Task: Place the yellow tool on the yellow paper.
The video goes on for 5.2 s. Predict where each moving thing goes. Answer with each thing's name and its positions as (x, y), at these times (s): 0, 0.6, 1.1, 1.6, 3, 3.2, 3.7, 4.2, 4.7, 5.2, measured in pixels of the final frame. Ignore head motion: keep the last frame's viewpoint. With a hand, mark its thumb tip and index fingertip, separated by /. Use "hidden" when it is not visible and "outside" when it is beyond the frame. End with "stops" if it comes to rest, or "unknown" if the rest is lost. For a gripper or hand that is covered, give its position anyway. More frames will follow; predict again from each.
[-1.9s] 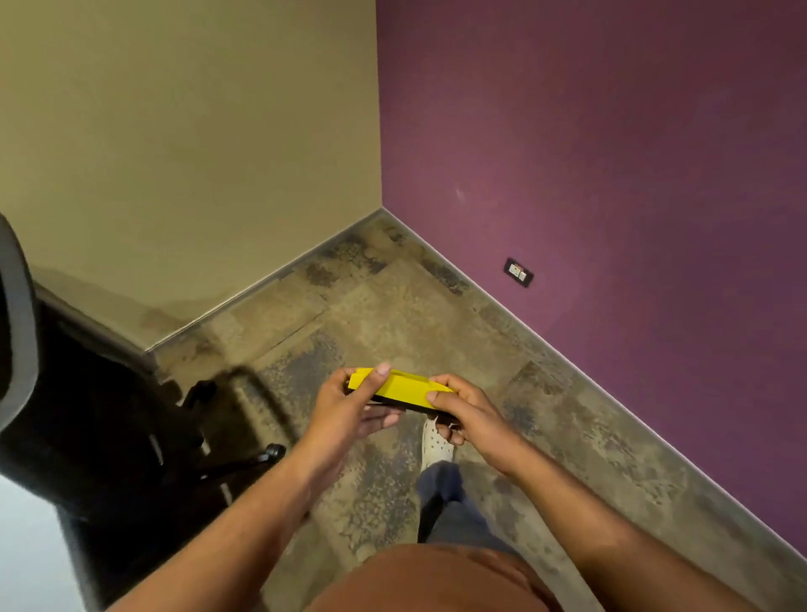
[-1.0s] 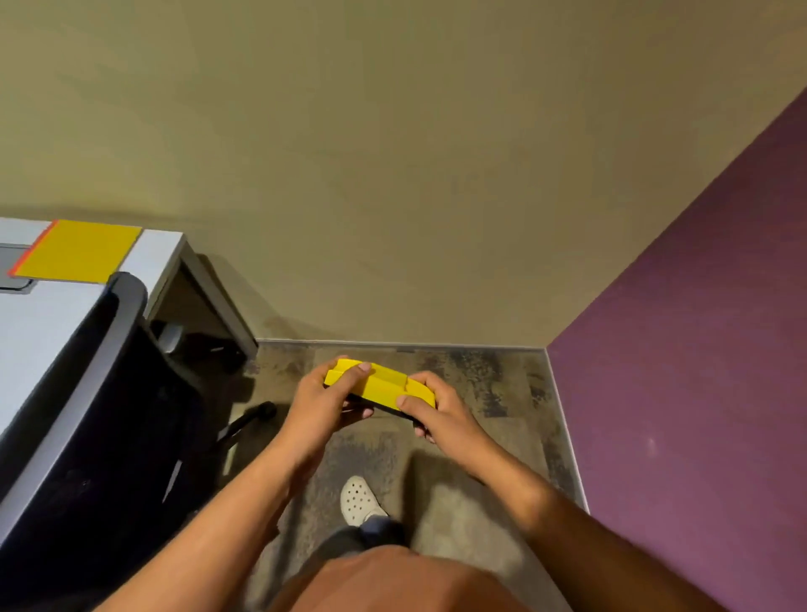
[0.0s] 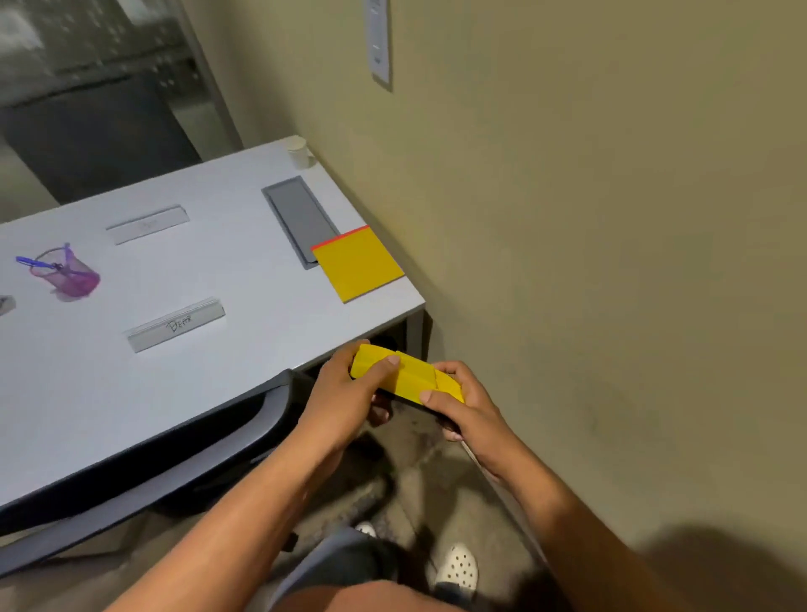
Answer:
yellow whiteboard eraser: (407, 377) (306, 235) (299, 237) (323, 229) (340, 224) stops
left hand: (391, 354)/(379, 342) (268, 231)/(254, 226) (259, 255)/(258, 248) (298, 243)/(302, 237) (321, 227)/(315, 232) (320, 227)/(316, 232) (297, 228)/(287, 230) (260, 216)/(229, 188) (199, 234)/(133, 194) outside
right hand: (422, 395)/(426, 376) (332, 226)/(335, 221) (316, 224)/(322, 228) (348, 216)/(343, 220) (361, 216)/(355, 221) (359, 216)/(354, 221) (350, 219)/(357, 205) (293, 234)/(289, 201) (216, 224)/(212, 178) outside

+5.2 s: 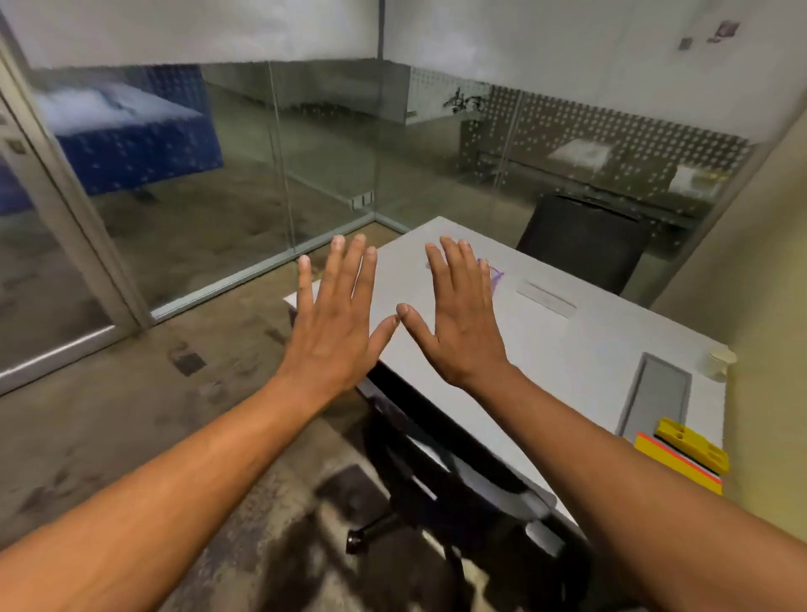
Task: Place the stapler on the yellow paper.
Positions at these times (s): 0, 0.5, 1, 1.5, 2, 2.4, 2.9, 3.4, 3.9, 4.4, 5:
left hand: (393, 312)/(364, 249) outside outside (21, 273)/outside (103, 216)/(93, 191) (149, 186)/(151, 167) (243, 175)/(252, 158) (324, 182)/(341, 170) (375, 182)/(397, 175) (402, 199)/(425, 199) (441, 232)/(453, 241)
right hand: (404, 301)/(434, 246) (14, 320)/(62, 252) outside (53, 253)/(75, 221) (127, 212)/(152, 193) (165, 185)/(189, 172) (257, 180)/(281, 176) (331, 185)/(354, 183) (375, 178)/(396, 184) (407, 197)/(427, 210) (439, 250)/(439, 261)

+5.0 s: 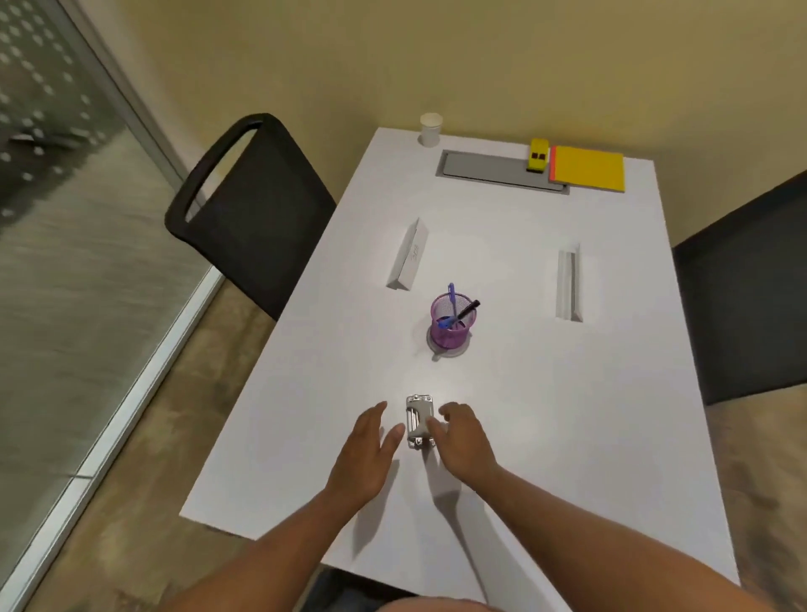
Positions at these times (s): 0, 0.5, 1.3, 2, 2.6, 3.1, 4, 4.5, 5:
small metal hole punch (stapler): (420, 420) (416, 419) (416, 434) outside outside outside outside outside outside
left hand: (400, 425)/(386, 401) (393, 405)/(399, 410) (415, 413)/(418, 416) outside outside outside outside outside outside
right hand: (433, 419)/(440, 415) (427, 416)/(427, 436) (423, 412)/(414, 424) outside outside outside outside outside outside

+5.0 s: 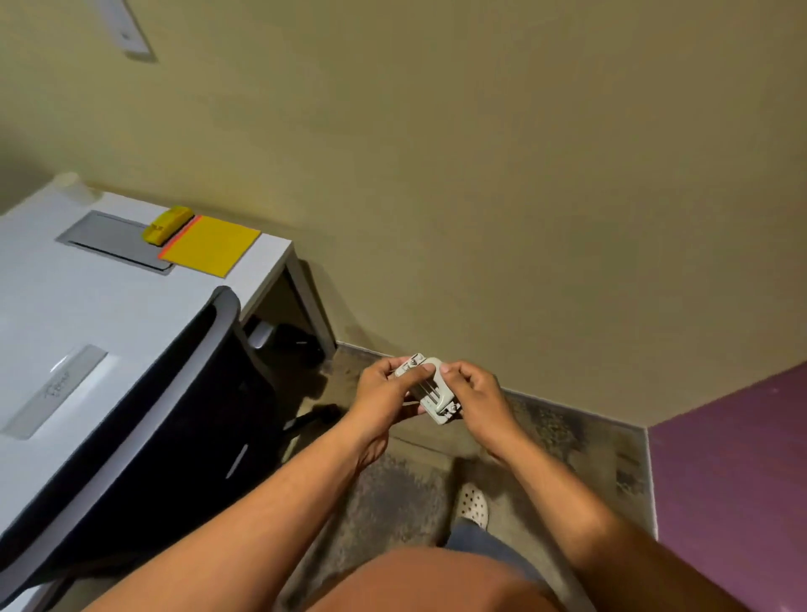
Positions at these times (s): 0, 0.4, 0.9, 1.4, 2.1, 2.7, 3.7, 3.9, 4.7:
small metal hole punch (stapler): (429, 387) (360, 274) (233, 178) (162, 190) (137, 196) (146, 215) (147, 213) (140, 206) (140, 206)
left hand: (432, 369)/(424, 367) (354, 254)/(348, 259) (222, 162)/(213, 157) (140, 186)/(122, 183) (169, 278)/(158, 279) (167, 280)/(162, 282) (168, 281)/(156, 278) (172, 286)/(151, 274) (105, 183)/(63, 161)
right hand: (443, 366)/(435, 383) (364, 250)/(360, 267) (235, 168)/(248, 187) (160, 190)/(167, 191) (138, 192)/(153, 196) (142, 214)/(153, 213) (134, 211)/(154, 207) (124, 201)/(132, 190) (128, 176)/(108, 152)

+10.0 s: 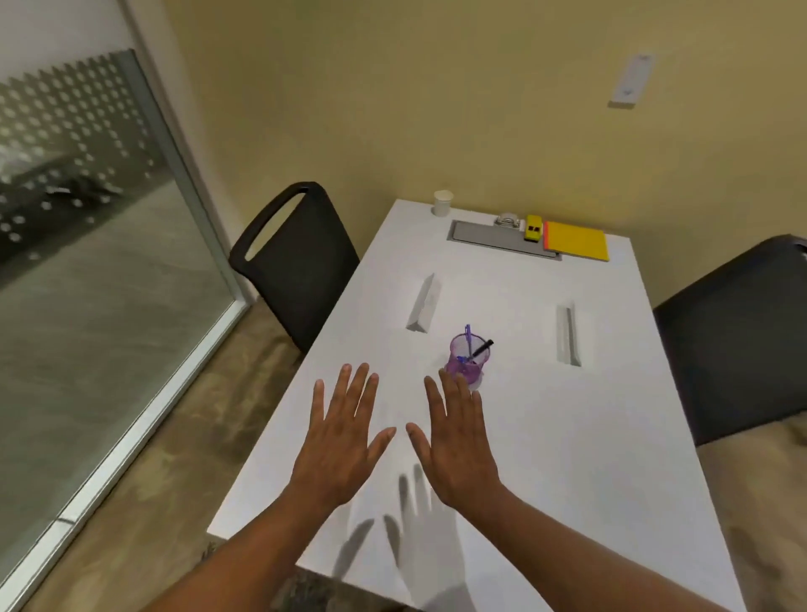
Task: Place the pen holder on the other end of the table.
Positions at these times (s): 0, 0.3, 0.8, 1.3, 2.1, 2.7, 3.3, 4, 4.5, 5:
purple mesh pen holder with pens: (468, 357) (468, 357) (468, 357) (467, 356) (422, 368) (226, 437) outside outside (76, 227) (159, 167)
left hand: (399, 427)/(376, 377) (436, 408)/(419, 370) (444, 381)/(438, 337) (460, 368)/(458, 334) (408, 342)/(422, 353) (187, 422)/(222, 420) outside outside (41, 203)/(77, 218) (138, 142)/(164, 158)
right hand: (412, 422)/(432, 379) (447, 404)/(475, 371) (462, 380)/(505, 352) (447, 360)/(477, 344) (401, 380)/(430, 339) (196, 478)/(215, 407) outside outside (37, 238)/(73, 208) (125, 167)/(157, 147)

